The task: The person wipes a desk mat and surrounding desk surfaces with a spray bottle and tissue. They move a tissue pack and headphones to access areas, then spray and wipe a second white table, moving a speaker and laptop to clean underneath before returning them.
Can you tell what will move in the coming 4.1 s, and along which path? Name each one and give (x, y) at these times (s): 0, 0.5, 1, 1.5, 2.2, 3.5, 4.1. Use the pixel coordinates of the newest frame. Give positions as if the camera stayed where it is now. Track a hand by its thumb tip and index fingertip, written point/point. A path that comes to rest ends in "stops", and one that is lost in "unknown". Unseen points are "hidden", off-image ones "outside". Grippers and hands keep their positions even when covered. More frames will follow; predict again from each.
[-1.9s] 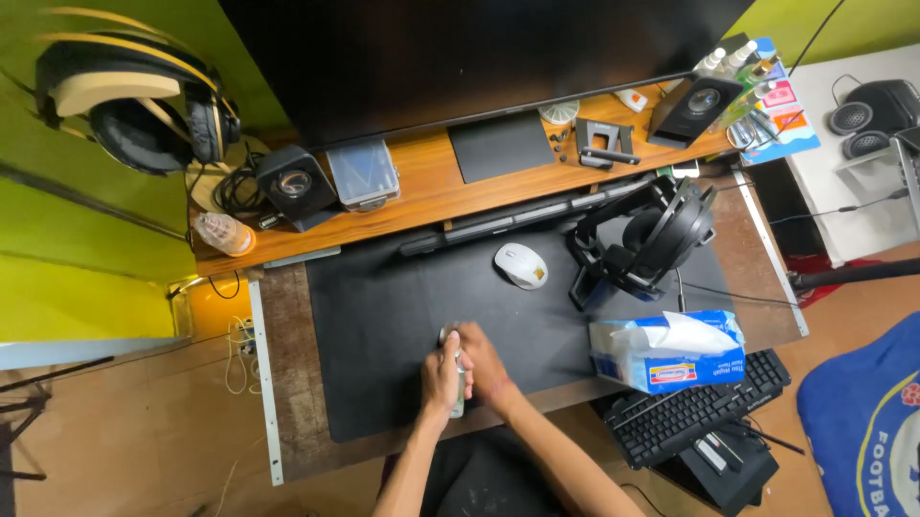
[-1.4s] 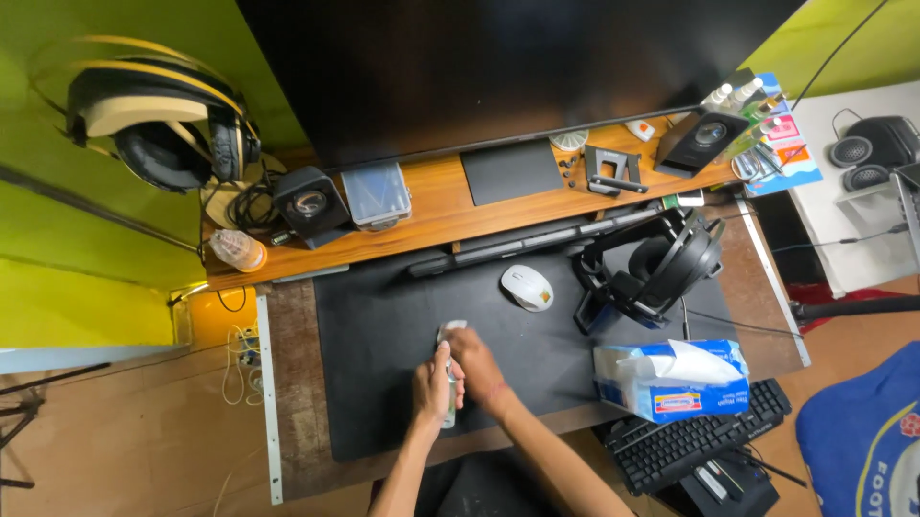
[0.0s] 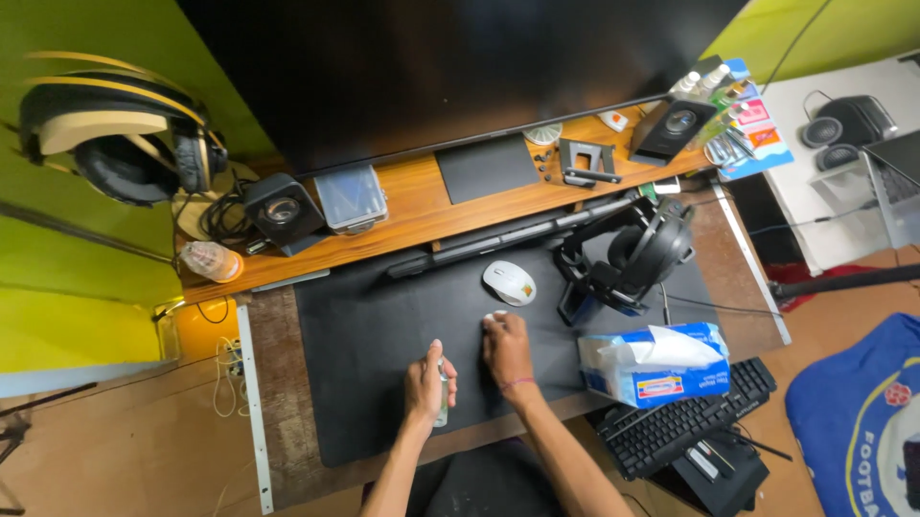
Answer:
small clear spray bottle: (443, 393) (459, 415) (464, 423) (473, 419) (428, 412) (473, 422) (474, 418)
crumpled white tissue: (497, 316) (501, 326) (498, 331) (489, 361) (489, 361) (536, 368) (527, 356)
white computer mouse: (509, 283) (509, 283) (509, 283) (509, 283) (413, 318) (373, 339) (373, 339)
left hand: (436, 342)/(452, 379) (457, 362)/(468, 400) (462, 371)/(475, 409) (472, 365)/(484, 404) (409, 363)/(436, 396) (472, 367)/(476, 415) (478, 358)/(490, 399)
right hand: (489, 333)/(484, 318) (502, 343)/(490, 334) (500, 344)/(488, 337) (514, 316)/(528, 305) (411, 340)/(422, 303) (524, 353)/(530, 359) (522, 357)/(532, 345)

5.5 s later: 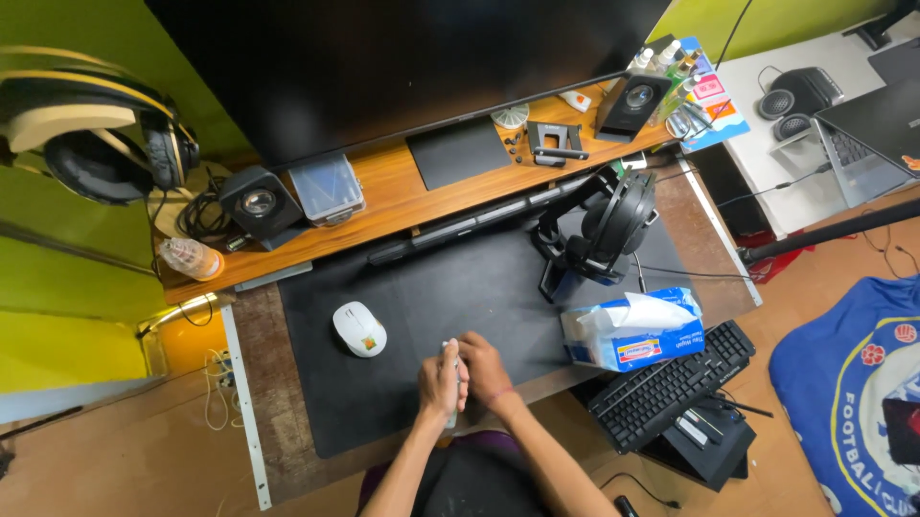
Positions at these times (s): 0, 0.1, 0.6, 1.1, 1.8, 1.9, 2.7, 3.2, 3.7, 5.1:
small clear spray bottle: (456, 393) (449, 395) (450, 400) (443, 405) (432, 365) (437, 355) (399, 338) (430, 336) (464, 354) (478, 400)
crumpled white tissue: (487, 327) (485, 326) (502, 336) (494, 324) (461, 275) (429, 297) (448, 249) (463, 256) (461, 302) (489, 333)
left hand: (455, 341)/(470, 379) (447, 344)/(464, 380) (445, 346)/(465, 382) (436, 352)/(457, 388) (421, 315)/(440, 351) (426, 307)/(445, 343) (376, 302)/(403, 326) (413, 295)/(437, 324) (455, 309)/(473, 341) (468, 349)/(485, 385)
right hand: (452, 355)/(451, 359) (490, 336)/(488, 339) (504, 341)/(503, 340) (498, 329)/(495, 327) (468, 285)/(461, 278) (440, 310)/(437, 312) (459, 258)/(452, 252) (470, 270)/(467, 264) (465, 317)/(461, 311) (483, 340)/(478, 331)

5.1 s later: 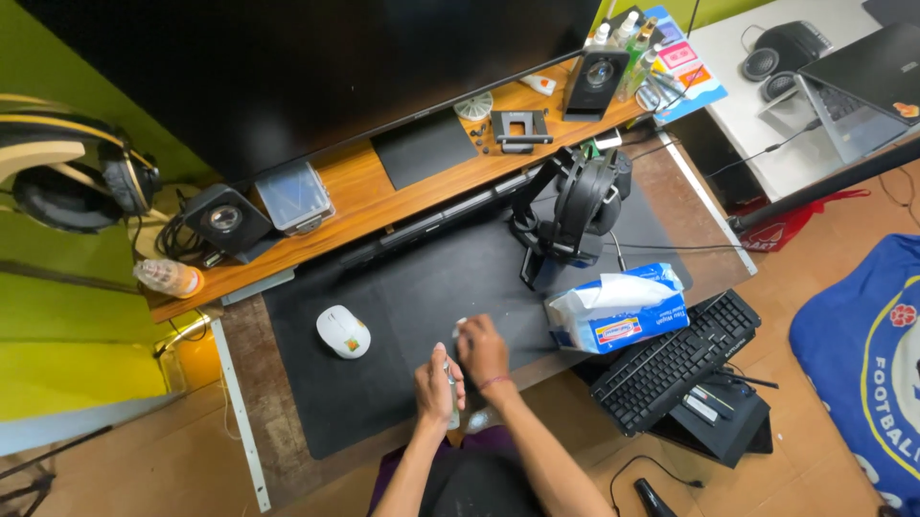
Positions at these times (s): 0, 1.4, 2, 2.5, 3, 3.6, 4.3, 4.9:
small clear spray bottle: (451, 395) (461, 459) (539, 437) (618, 372) (578, 369) (481, 410) (629, 396) hidden
crumpled white tissue: (460, 327) hidden (539, 375) (663, 343) (613, 353) (500, 376) (600, 344) (644, 317)
blue tissue pack: (617, 310) (617, 310) (617, 310) (620, 307) (584, 313) (451, 350) stops
left hand: (439, 346)/(458, 379) (473, 402)/(475, 445) (544, 383)/(549, 422) (638, 379)/(624, 359) (601, 373)/(565, 343) (499, 402)/(454, 394) (631, 345)/(637, 378) (620, 309)/(632, 344)
right hand: (463, 335)/(458, 326) (473, 411)/(477, 426) (546, 380)/(542, 369) (669, 346)/(695, 319) (617, 351)/(646, 311) (504, 377)/(508, 320) (606, 355)/(617, 322) (646, 320)/(654, 309)

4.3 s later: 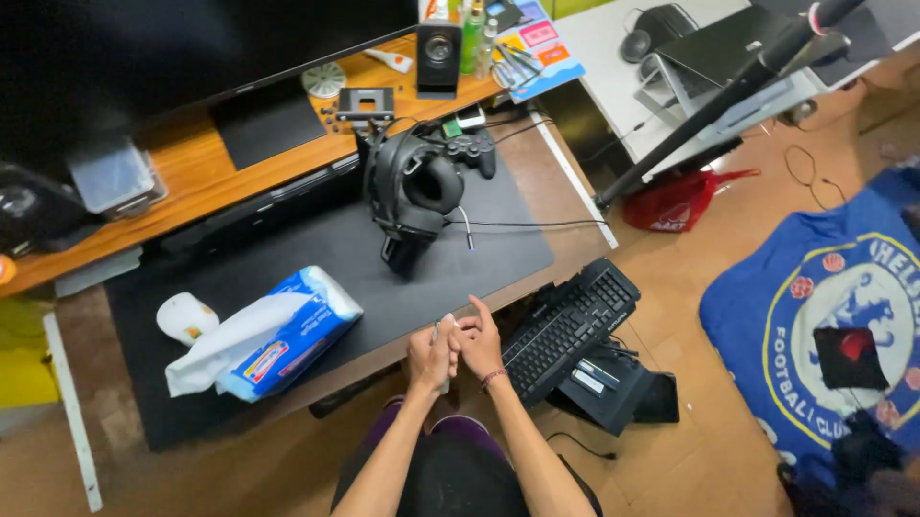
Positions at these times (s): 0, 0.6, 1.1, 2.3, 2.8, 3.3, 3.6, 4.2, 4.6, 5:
small clear spray bottle: (447, 366) hidden hidden (435, 318) (441, 320) (452, 318) (473, 325) (482, 333) (492, 335) (490, 327)
crumpled white tissue: (451, 320) (501, 292) (428, 278) (472, 255) (490, 264) (490, 295) (473, 300) (501, 293) (533, 280) (530, 284)
left hand: (450, 317)/(459, 349) (458, 283)/(468, 317) (435, 291)/(448, 327) (431, 289)/(446, 323) (438, 290)/(451, 322) (451, 286)/(463, 320) (476, 294)/(482, 328) (488, 303)/(491, 339) (499, 305)/(498, 342) (500, 297)/(497, 334)
right hand: (455, 330)/(470, 297) (501, 295)/(511, 285) (434, 282)/(426, 277) (477, 260)/(477, 256) (494, 268)/(492, 263) (493, 300)/(491, 295) (472, 309)/(473, 304) (501, 295)/(502, 291) (535, 284)/(536, 280) (532, 286)/(532, 286)

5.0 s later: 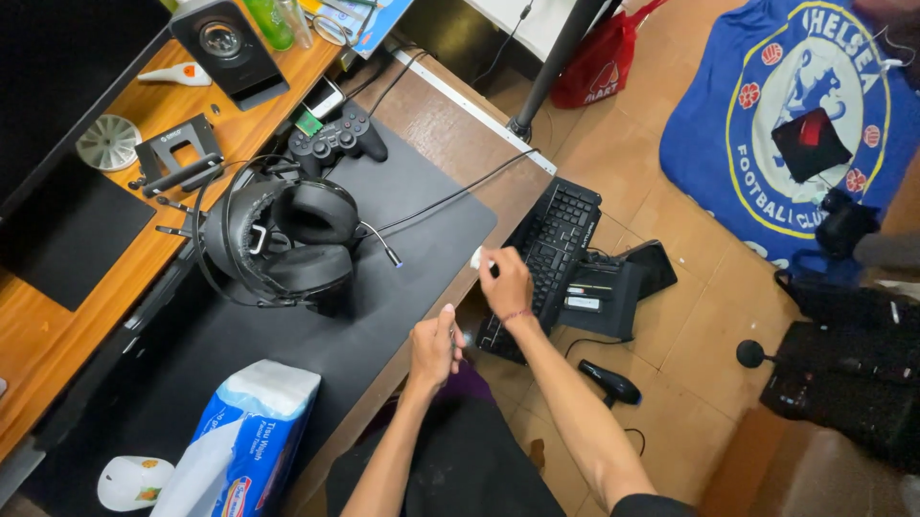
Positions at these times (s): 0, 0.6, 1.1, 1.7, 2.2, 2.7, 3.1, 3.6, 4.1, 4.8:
small clear spray bottle: (453, 343) (441, 327) (440, 332) (462, 319) (483, 288) (498, 260) (497, 244) (483, 226) (470, 207) (482, 214)
crumpled white tissue: (479, 258) (486, 228) (491, 225) (526, 194) (537, 173) (528, 162) (526, 154) (489, 165) (478, 159) (478, 145)
left hand: (449, 307)/(464, 346) (439, 291)/(454, 329) (436, 296)/(451, 334) (460, 282)/(471, 325) (481, 249)/(492, 293) (495, 220)/(504, 264) (494, 206)/(504, 251) (477, 188)/(491, 231) (462, 172)/(483, 211) (470, 176)/(493, 218)
right hand: (482, 259)/(482, 259) (490, 230)/(490, 228) (495, 230)/(494, 226) (531, 198)/(529, 194) (540, 176)/(540, 171) (532, 168)/(530, 161) (531, 158)/(529, 152) (495, 166)/(491, 162) (482, 162)/(479, 159) (482, 148)/(480, 143)

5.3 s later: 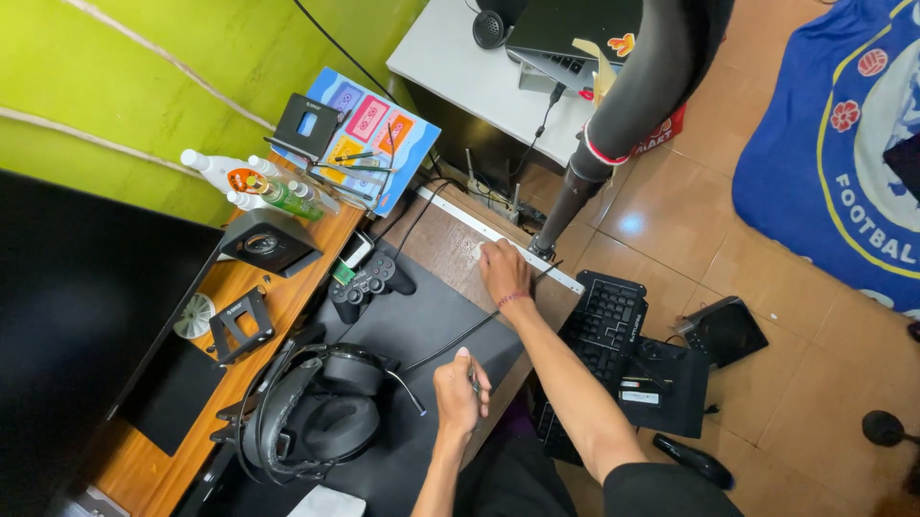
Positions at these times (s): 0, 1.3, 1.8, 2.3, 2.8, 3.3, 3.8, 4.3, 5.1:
small clear spray bottle: (476, 391) (455, 345) (455, 340) (456, 342) (445, 347) (442, 347) (444, 348) (452, 349) (476, 350)
crumpled white tissue: (479, 251) (474, 282) (481, 277) (472, 249) (452, 228) (417, 234) (451, 226) (452, 220) (519, 265)
left hand: (463, 349)/(488, 390) (444, 308)/(468, 337) (443, 304)/(467, 333) (443, 304)/(467, 333) (430, 305)/(454, 336) (427, 306)/(451, 336) (429, 307)/(453, 338) (439, 307)/(461, 340) (468, 308)/(487, 344)
right hand: (485, 256)/(483, 253) (479, 287)/(477, 283) (486, 282)/(486, 278) (475, 252)/(475, 246) (456, 230)/(453, 223) (427, 234)/(415, 231) (455, 230)/(452, 222) (457, 225)/(457, 219) (525, 267)/(522, 259)

